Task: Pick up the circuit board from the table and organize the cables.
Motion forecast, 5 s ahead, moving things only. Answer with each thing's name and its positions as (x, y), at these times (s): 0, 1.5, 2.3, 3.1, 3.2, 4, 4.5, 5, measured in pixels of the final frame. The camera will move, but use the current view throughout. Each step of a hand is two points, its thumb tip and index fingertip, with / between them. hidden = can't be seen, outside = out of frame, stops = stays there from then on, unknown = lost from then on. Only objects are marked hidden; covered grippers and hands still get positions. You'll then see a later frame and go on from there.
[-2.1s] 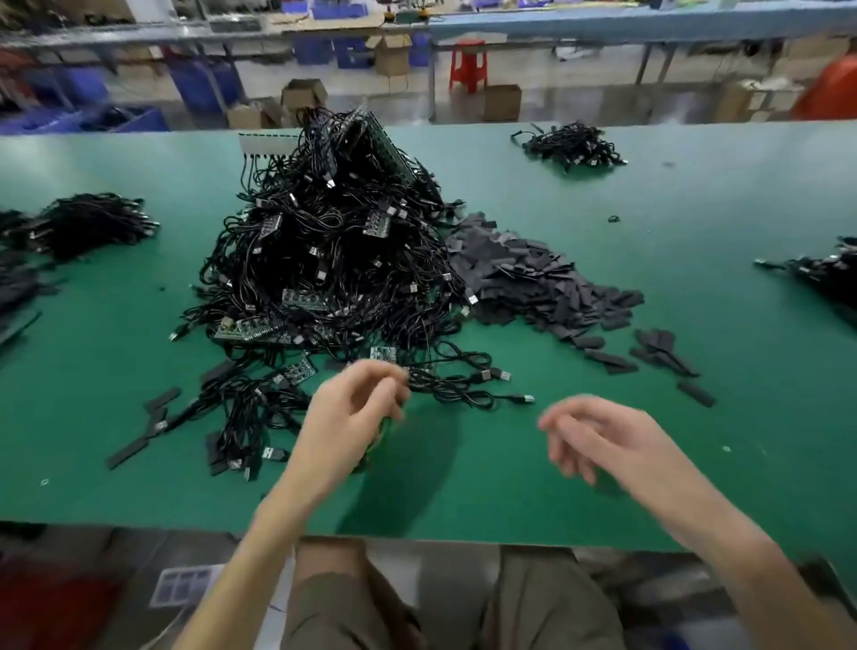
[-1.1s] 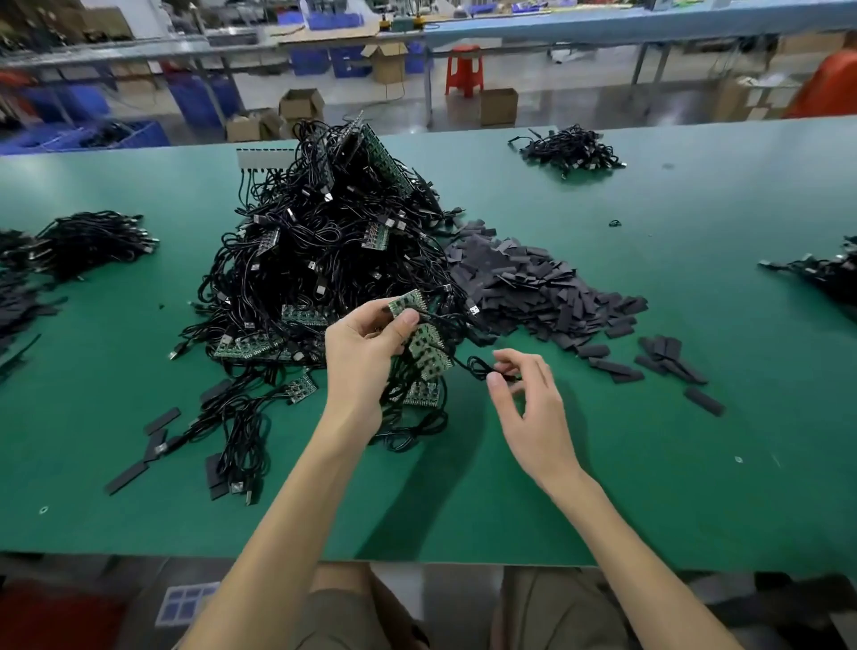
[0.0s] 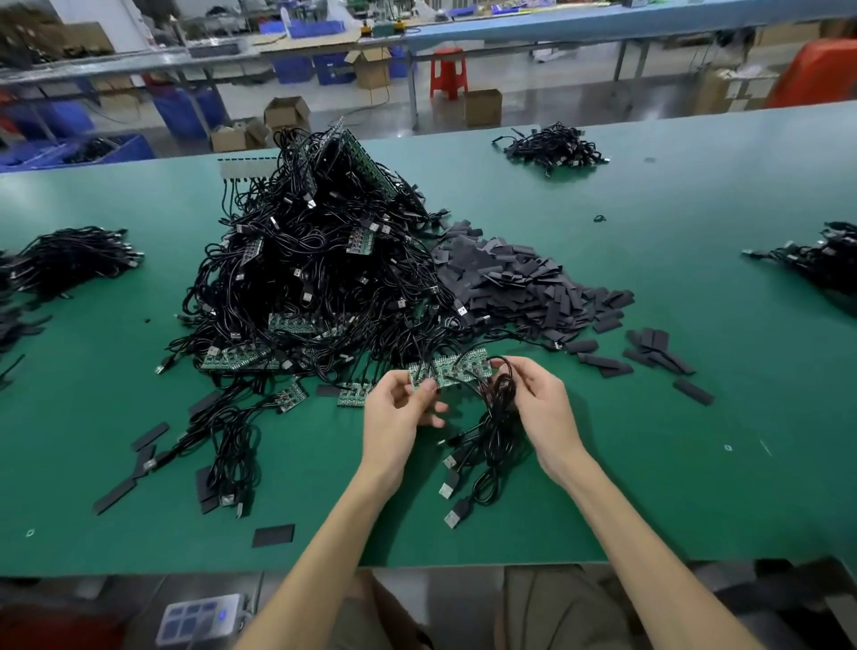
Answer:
green circuit board panel with black cables: (450, 370) (457, 390) (412, 393) (384, 403) (372, 393) stops
black USB cable with small circuit board: hidden hidden (494, 416) (518, 407) (513, 409) (517, 408) (507, 410) (500, 423)
left hand: (430, 382)/(421, 391) (462, 391)/(459, 382) (428, 381)/(418, 381) (482, 410)/(477, 388) (459, 412)/(459, 391) (504, 366)/(505, 360) (507, 379)/(511, 375) (499, 381)/(502, 378)
right hand: (504, 370)/(488, 360) (478, 400)/(470, 394) (508, 373)/(504, 382) (554, 361)/(536, 367) (553, 361)/(537, 368) (520, 370)/(515, 359) (531, 368)/(524, 354) (590, 372)/(606, 356)

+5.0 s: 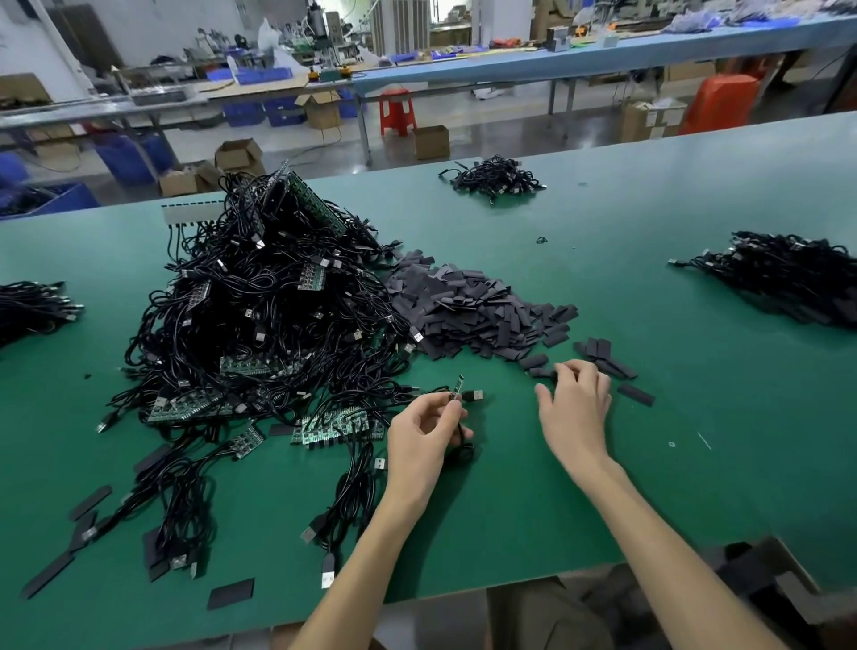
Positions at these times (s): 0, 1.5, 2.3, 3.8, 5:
black USB cable with small circuit board: (461, 445) (442, 427) (442, 431) stops
flat black sleeve: hidden (509, 409) (507, 411) (494, 429) (493, 427)
left hand: (456, 403)/(459, 400) (462, 425)/(466, 416) (463, 424)/(468, 417) (471, 434)/(471, 428) (464, 439)/(466, 429)
right hand: (543, 385)/(556, 368) (499, 415)/(496, 406) (503, 415)/(500, 406) (481, 443)/(483, 428) (483, 439)/(483, 424)

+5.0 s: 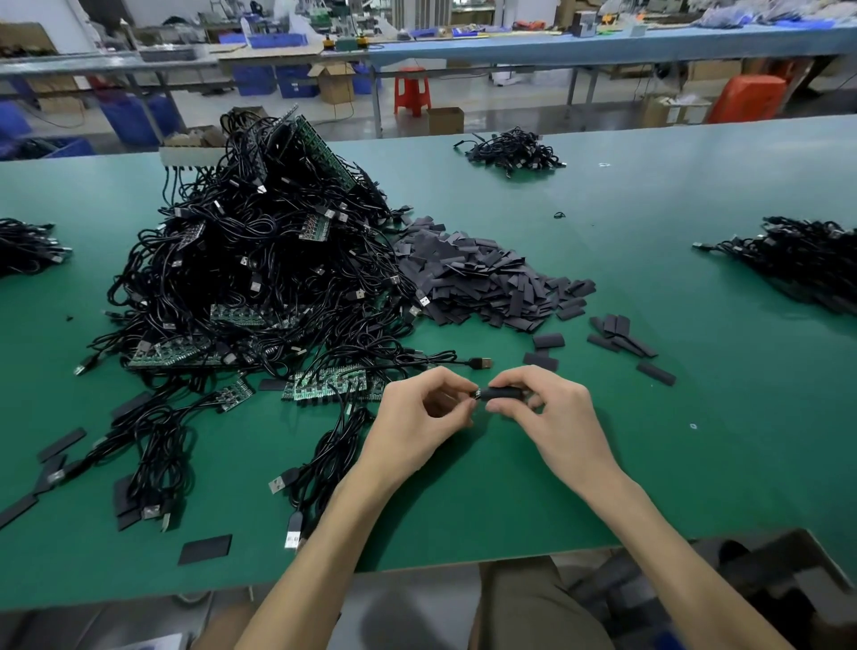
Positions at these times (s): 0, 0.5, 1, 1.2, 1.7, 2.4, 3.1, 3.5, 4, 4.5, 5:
black USB cable with small circuit board: (445, 401) (443, 403) (441, 405) (443, 406) (443, 410) (445, 409) (448, 413) (469, 407) (461, 355) (538, 364) (625, 379)
flat black sleeve: (502, 394) (499, 398) (498, 399) (498, 399) (502, 403) (503, 400) (506, 406) (522, 382) hidden hidden hidden
left hand: (470, 405)/(473, 394) (473, 403)/(477, 395) (472, 404)/(479, 395) (472, 402)/(480, 400) (473, 409)/(480, 411) (477, 408)/(481, 411) (474, 408)/(483, 409) (488, 409)/(485, 378) (464, 378)/(467, 367) (564, 324)/(567, 330) (448, 354)/(478, 342)
right hand: (490, 407)/(491, 390) (484, 409)/(489, 394) (479, 411)/(488, 395) (480, 410)/(490, 395) (479, 414)/(491, 401) (488, 407)/(495, 396) (485, 416)/(491, 407) (511, 381)/(512, 383) (529, 369)/(527, 351) (483, 409)/(494, 409) (563, 352)/(559, 355)

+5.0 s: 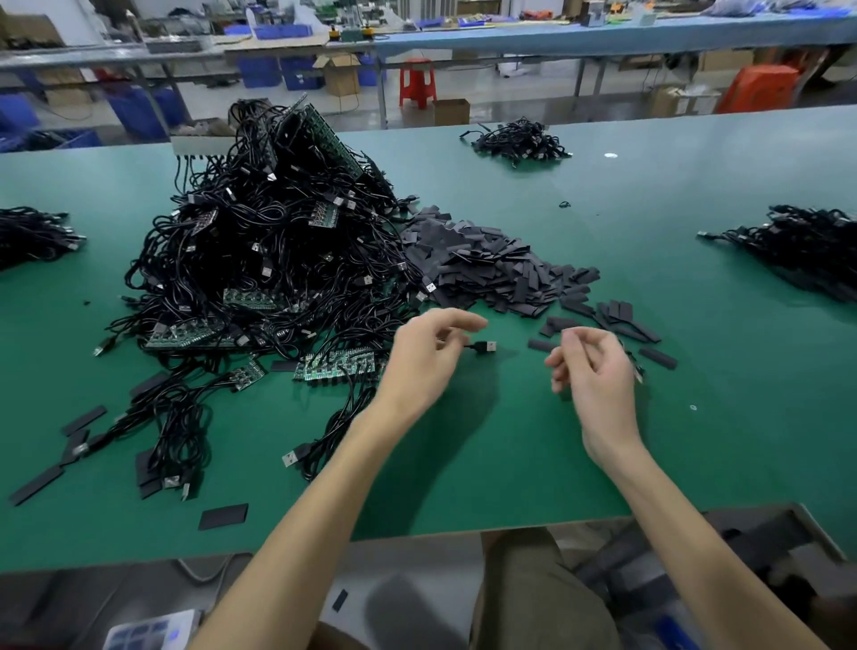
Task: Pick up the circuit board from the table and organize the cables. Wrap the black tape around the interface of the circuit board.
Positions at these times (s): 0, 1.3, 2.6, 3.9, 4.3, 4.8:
green circuit board panel with black cables: (339, 363) (423, 386) (448, 377) (342, 389) stops
black USB cable with small circuit board: hidden hidden (455, 448) (533, 430) (535, 433) (527, 455)
flat black sleeve: (541, 346) (541, 346) (541, 346) (542, 347) (530, 354) (514, 365)
left hand: (455, 336)/(483, 324) (414, 366)/(399, 362) (465, 383)/(443, 369) (524, 357)/(539, 332) (523, 342)/(513, 345) (500, 356)/(502, 365)
right hand: (567, 334)/(562, 338) (489, 378)/(488, 386) (493, 380)/(506, 395) (562, 335)/(545, 342) (562, 335)/(541, 341) (528, 352)/(521, 361)

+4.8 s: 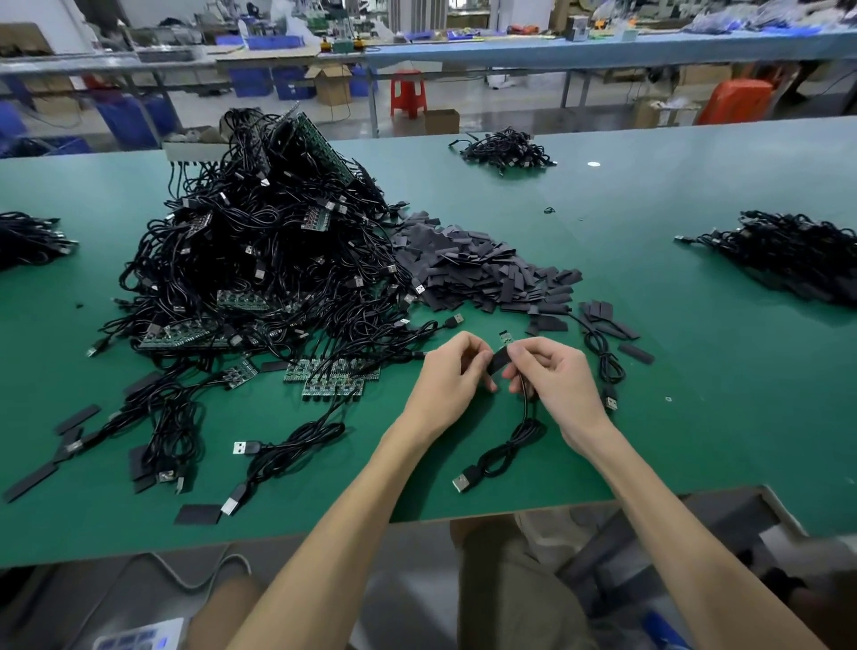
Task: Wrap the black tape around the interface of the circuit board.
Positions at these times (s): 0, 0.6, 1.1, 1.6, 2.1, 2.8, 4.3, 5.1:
flat black sleeve: (498, 359) (500, 355) (487, 349) (489, 348) (492, 357) (491, 359) (480, 363) (477, 359)
left hand: (485, 353)/(488, 361) (497, 362)/(497, 348) (483, 357)/(484, 344) (486, 355)/(490, 343) (474, 361)/(490, 351) (476, 361)/(489, 350) (480, 351)/(484, 346) (484, 353)/(484, 354)
right hand: (512, 348)/(505, 357) (512, 345)/(506, 353) (511, 349)/(508, 339) (508, 354)/(508, 342) (501, 365)/(502, 350) (503, 364)/(500, 355) (492, 376)/(495, 376) (493, 371)/(500, 374)

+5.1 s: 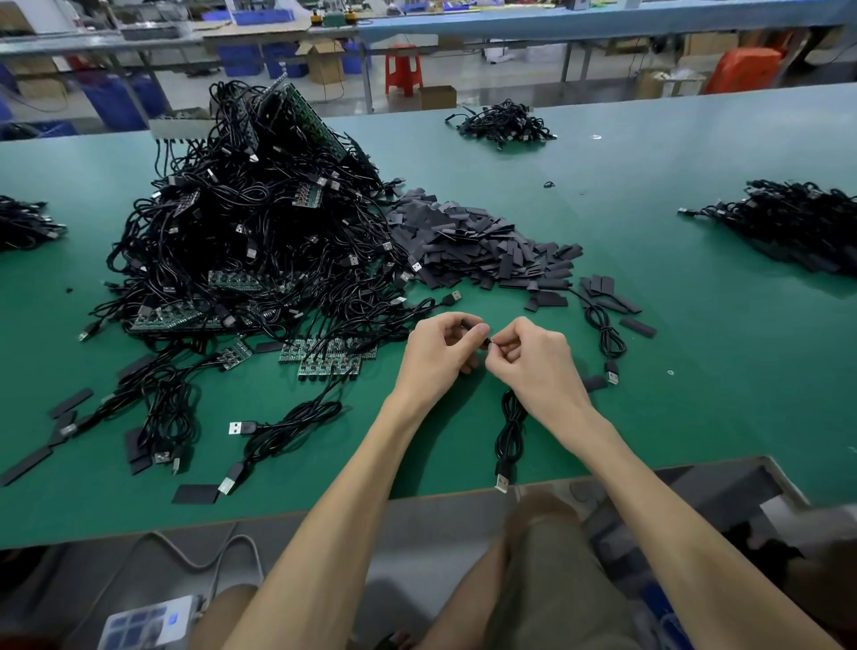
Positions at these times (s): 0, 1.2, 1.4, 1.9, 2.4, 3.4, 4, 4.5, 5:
green circuit board panel with black cables: (329, 365) (329, 365) (329, 365) (329, 365) (329, 365) (329, 365) (363, 365) (393, 366) (436, 351)
black USB cable with small circuit board: (510, 426) (513, 423) (513, 424) (506, 402) (512, 369) (609, 340) stops
flat black sleeve: (475, 335) (482, 333) (482, 332) (466, 310) (533, 277) hidden hidden hidden hidden
left hand: (482, 329)/(482, 331) (482, 327)/(483, 324) (477, 326)/(481, 321) (461, 309)/(462, 311) (518, 359)/(510, 361) (531, 314)/(551, 302) (354, 354)/(313, 338) (410, 348)/(384, 330) (401, 337)/(414, 349)
right hand: (492, 347)/(498, 350) (490, 349)/(497, 341) (486, 350)/(495, 341) (483, 340)/(482, 349) (526, 308)/(526, 321) (486, 368)/(484, 345) (464, 356)/(473, 351) (462, 359)/(468, 340) (461, 354)/(464, 352)

